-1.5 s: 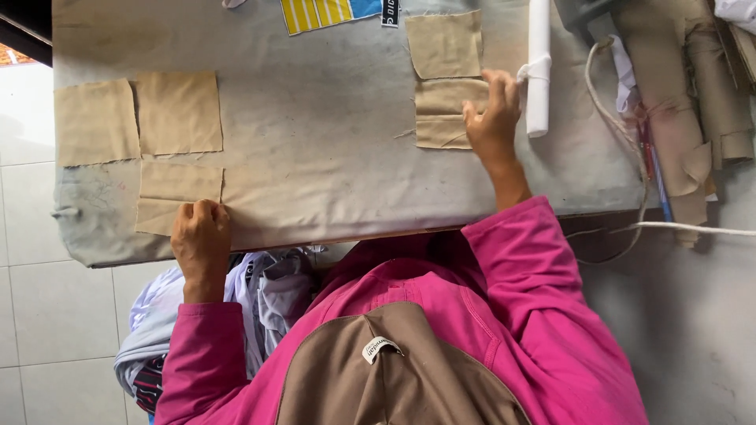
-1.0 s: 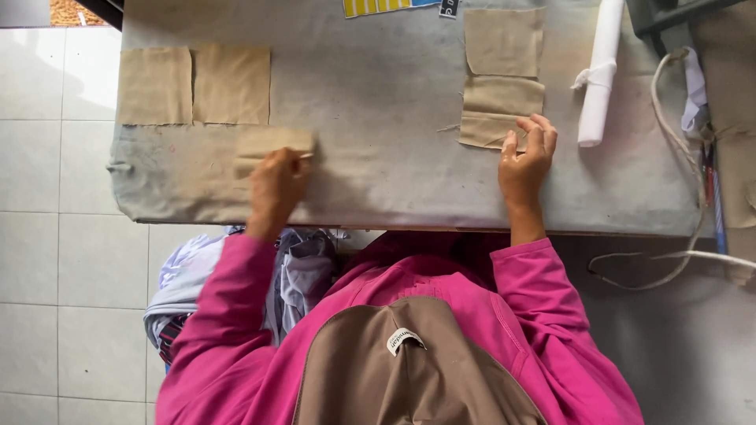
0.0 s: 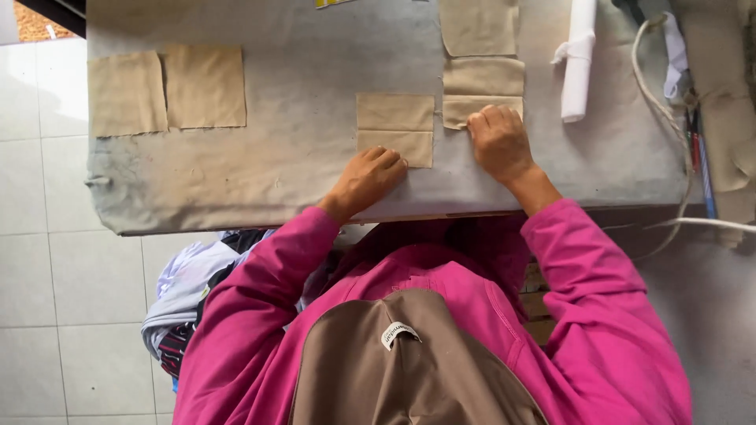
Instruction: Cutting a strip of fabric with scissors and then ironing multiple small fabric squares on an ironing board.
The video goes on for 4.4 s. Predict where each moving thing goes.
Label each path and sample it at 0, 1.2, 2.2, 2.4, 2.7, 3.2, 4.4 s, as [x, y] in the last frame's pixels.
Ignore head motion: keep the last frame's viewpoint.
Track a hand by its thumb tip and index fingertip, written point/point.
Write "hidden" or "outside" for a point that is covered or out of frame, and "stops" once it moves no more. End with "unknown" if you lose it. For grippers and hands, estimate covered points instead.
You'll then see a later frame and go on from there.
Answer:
creased tan fabric square: [483, 92] [474, 132] stops
plain tan fabric square: [206, 86] [206, 86] [201, 82] [202, 82] [315, 63] [388, 57] [392, 61]
left hand: [402, 170]/[397, 170] [378, 116]/[367, 109] [246, 93]/[238, 91] [230, 98]/[236, 86] [352, 65]/[349, 67] [432, 33]/[428, 43] [469, 116]/[485, 112]
right hand: [471, 121]/[475, 125] [502, 106]/[515, 102] [483, 170]/[482, 167] [484, 169]/[481, 165] [482, 167]/[480, 166] [481, 166]/[479, 164] [472, 154]/[480, 147]

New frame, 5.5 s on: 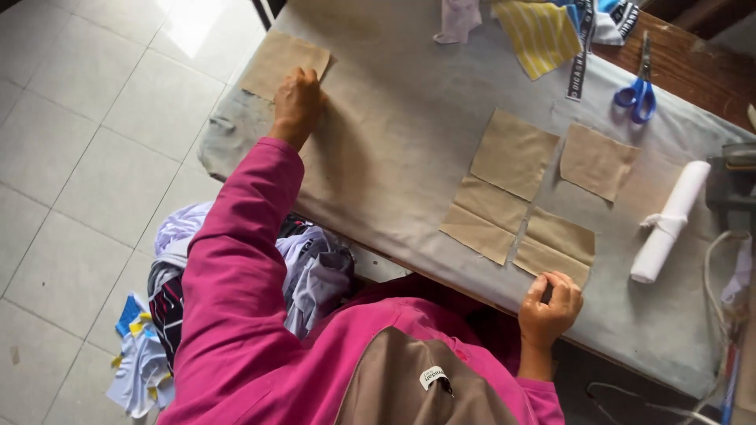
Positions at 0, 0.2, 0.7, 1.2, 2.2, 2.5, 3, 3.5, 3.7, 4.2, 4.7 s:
plain tan fabric square: [283, 66] [283, 73] [405, 129] stops
roll of white interfacing sheets: [670, 222] [670, 222] [671, 223] [569, 229] [534, 287] [566, 334] [562, 333] [522, 299] [478, 247] [499, 323] [555, 311]
white fabric tie strip: [663, 222] [663, 222] [666, 222] [565, 253] [527, 297] [555, 352] [554, 348] [506, 317] [493, 272] [570, 361] [600, 396]
left hand: [312, 93]/[310, 85] [303, 89]/[309, 86] [462, 184]/[470, 171] [556, 300]/[551, 239] [539, 317]/[546, 284] [548, 377]/[578, 332] [536, 357]/[566, 325] [510, 326]/[524, 286] [475, 276]/[470, 239] [461, 350]/[491, 320] [520, 321]/[537, 302]
right hand: [547, 277]/[545, 277] [548, 277]/[547, 277] [635, 282]/[635, 281] [562, 316]/[575, 299] [577, 422]/outside [563, 362]/[569, 371] [560, 353]/[567, 354] [515, 339]/[511, 338] [491, 361]/[489, 363] [589, 375]/[581, 367] [531, 330]/[557, 314]

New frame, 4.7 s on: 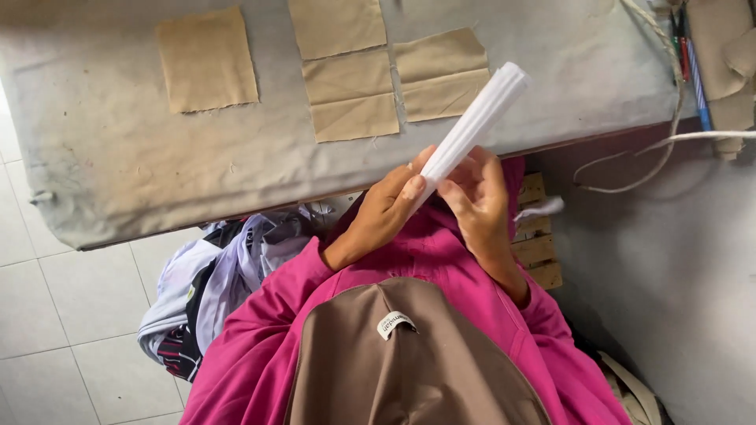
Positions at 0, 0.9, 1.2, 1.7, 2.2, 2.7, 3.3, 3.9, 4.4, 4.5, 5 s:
roll of white interfacing sheets: [458, 142] [467, 152] [458, 154] [489, 168] [595, 91] [681, 19] stops
white interfacing sheet: hidden hidden hidden [438, 160] [304, 78] [373, 132] [376, 162] [391, 184] [412, 176] [414, 167] [310, 222]
left hand: [423, 178]/[432, 147] [434, 205]/[428, 158] [415, 185]/[423, 171] [411, 179]/[426, 173] [273, 116]/[275, 143] [360, 177]/[378, 159] [365, 145]/[360, 110] [352, 153]/[358, 145] [367, 146]/[376, 149] [356, 155]/[384, 171] [272, 190]/[282, 192]
right hand: [439, 178]/[458, 144] [442, 183]/[458, 155] [459, 175]/[474, 143] [470, 168]/[484, 139] [582, 108]/[635, 66] [617, 34]/[635, 5] [405, 148]/[417, 131] [435, 176]/[432, 137] [468, 146]/[470, 111] [475, 143]/[479, 108] [483, 69]/[475, 67]

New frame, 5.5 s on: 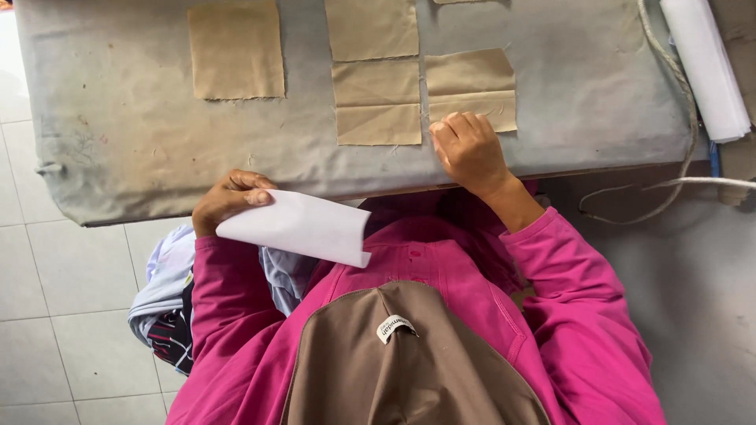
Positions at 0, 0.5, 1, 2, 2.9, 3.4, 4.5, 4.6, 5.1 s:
creased tan fabric square: [377, 102] [379, 108] [382, 113] [397, 93] [397, 93] [397, 93] [397, 93] [397, 93] [367, 95]
creased tan fabric square: [470, 90] [470, 90] [470, 90] [472, 108] [469, 101] [469, 101] hidden hidden hidden
white interfacing sheet: [298, 226] [280, 224] [280, 222] [279, 221] [437, 177] [445, 110] [438, 108] stops
left hand: [271, 198]/[276, 195] [254, 194]/[260, 195] [253, 192]/[258, 194] [252, 192]/[256, 194] [435, 163]/[441, 157] [393, 87]/[376, 68] [396, 117]/[383, 66] [396, 112]/[382, 63] [339, 95]/[333, 100]
right hand: [435, 132]/[442, 135] [422, 144]/[421, 148] [428, 147]/[434, 149] [452, 147]/[458, 151] [508, 85]/[521, 69] [520, 94]/[523, 92] [512, 99]/[502, 73] [512, 98]/[501, 73] [509, 94]/[499, 77]

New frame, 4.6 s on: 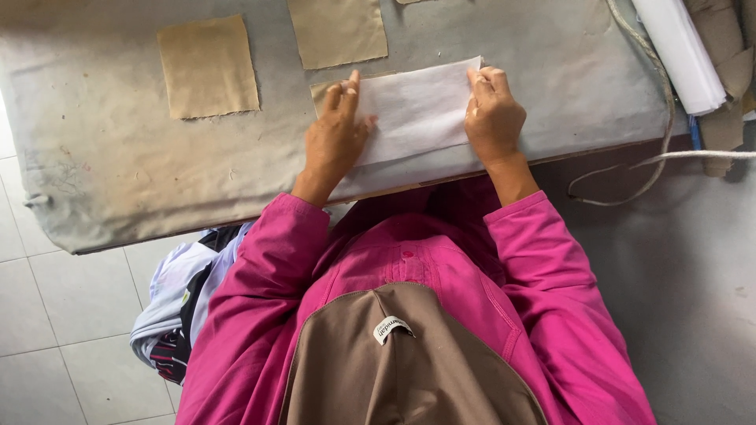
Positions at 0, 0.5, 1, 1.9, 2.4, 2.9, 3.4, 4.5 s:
creased tan fabric square: [324, 97] [333, 108] [253, 128] [270, 129] stops
white interfacing sheet: [413, 111] [411, 111] [409, 110] [418, 110] [420, 104] [416, 106] [414, 108] [400, 119]
left hand: [373, 118]/[353, 72] [315, 107]/[310, 113] [324, 103]/[317, 97] [360, 89]/[352, 90] [429, 122]/[429, 101] [403, 134]/[393, 91] [392, 137]/[374, 93] [393, 139]/[375, 95]
right hand: [484, 94]/[470, 70] [481, 90]/[469, 75] [482, 90]/[469, 73] [490, 88]/[489, 62] [489, 88]/[491, 61] [431, 113]/[456, 70] [435, 117]/[462, 73] unknown

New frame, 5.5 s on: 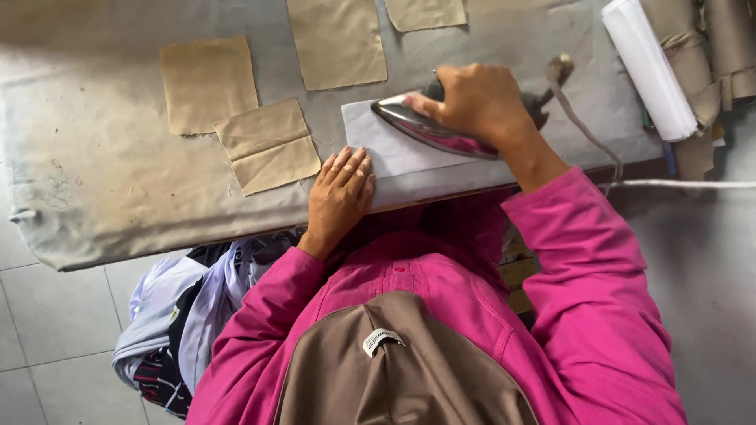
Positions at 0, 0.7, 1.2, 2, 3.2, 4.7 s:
electric clothes iron: [458, 120] [457, 169] [446, 160] [447, 133] [504, 115] [502, 57]
left hand: [370, 174]/[370, 160] [337, 180]/[345, 181] [350, 157]/[355, 161] [379, 148]/[386, 139] [411, 159]/[408, 119] [376, 158]/[379, 146]
right hand: [409, 99]/[457, 98] [409, 118]/[432, 131] [410, 76]/[457, 65] [435, 56]/[467, 56] [485, 56]/[511, 60] outside

